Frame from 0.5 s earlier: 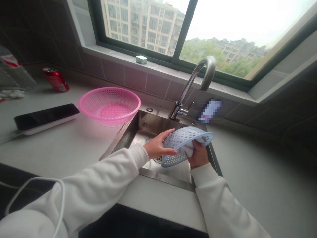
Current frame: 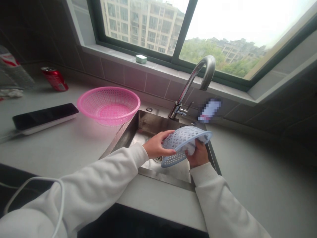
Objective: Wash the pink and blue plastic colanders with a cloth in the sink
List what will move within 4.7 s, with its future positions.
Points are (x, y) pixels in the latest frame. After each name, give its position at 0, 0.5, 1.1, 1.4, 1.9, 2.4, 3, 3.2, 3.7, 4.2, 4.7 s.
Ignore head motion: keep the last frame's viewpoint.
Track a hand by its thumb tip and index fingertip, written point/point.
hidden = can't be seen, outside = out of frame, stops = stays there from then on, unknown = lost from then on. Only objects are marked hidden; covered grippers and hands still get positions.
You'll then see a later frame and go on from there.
white cleaning cloth: (191, 147) (189, 147) (184, 149) (182, 147) (184, 147) (189, 146) (182, 148) (191, 146) (184, 149) (182, 148) (190, 146)
right hand: (191, 136)/(191, 133) (187, 138)/(188, 133) (181, 140)/(184, 133) (179, 143)/(182, 135) (181, 141)/(184, 134) (191, 136)/(191, 132) (180, 142)/(182, 134) (191, 136)/(191, 131) (183, 140)/(186, 135) (181, 142)/(185, 134) (191, 137)/(192, 132)

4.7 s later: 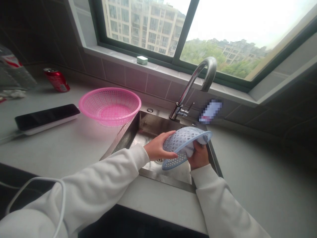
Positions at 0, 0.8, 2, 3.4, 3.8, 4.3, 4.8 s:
white cleaning cloth: (191, 147) (189, 148) (191, 147) hidden (182, 149) (184, 148) (189, 147)

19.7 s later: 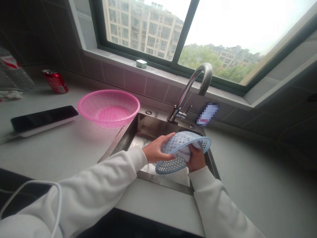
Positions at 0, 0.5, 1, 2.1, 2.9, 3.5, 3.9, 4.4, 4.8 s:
white cleaning cloth: (186, 151) (187, 150) (176, 156) (181, 149) (180, 149) (184, 147) (186, 147) (180, 151) (179, 151)
left hand: (175, 160)/(175, 133) (175, 163)/(176, 134) (173, 153)/(176, 136) (173, 154)/(175, 136) (174, 155)/(173, 133) (176, 159)/(173, 134) stops
right hand: (184, 143)/(185, 139) (186, 143)/(187, 137) (174, 150)/(177, 143) (184, 142)/(184, 137) (180, 144)/(182, 139) (184, 141)/(184, 137) (187, 141)/(187, 137) (179, 146)/(180, 139) (178, 147)/(181, 140)

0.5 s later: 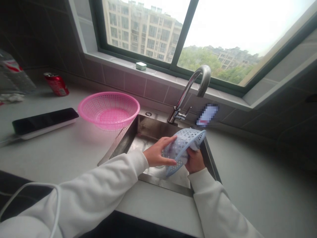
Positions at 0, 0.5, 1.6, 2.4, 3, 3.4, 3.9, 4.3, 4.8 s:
blue plastic colander: (182, 149) (182, 155) (181, 157) (182, 156) stops
white cleaning cloth: (187, 151) (176, 158) (181, 150) (180, 150) (184, 148) (186, 148) (180, 152) (179, 153) (174, 157)
left hand: (175, 164)/(176, 136) (173, 155)/(176, 137) (173, 155)/(175, 137) (174, 156)/(173, 135) (176, 160)/(173, 135) (175, 162)/(171, 135) (175, 162)/(172, 135) (175, 161)/(172, 135) (174, 159)/(172, 135)
right hand: (186, 144)/(187, 138) (174, 151)/(177, 144) (184, 143)/(184, 138) (180, 146)/(182, 140) (184, 143)/(184, 138) (187, 142)/(187, 138) (179, 147)/(180, 140) (178, 148)/(181, 141) (174, 150)/(177, 142)

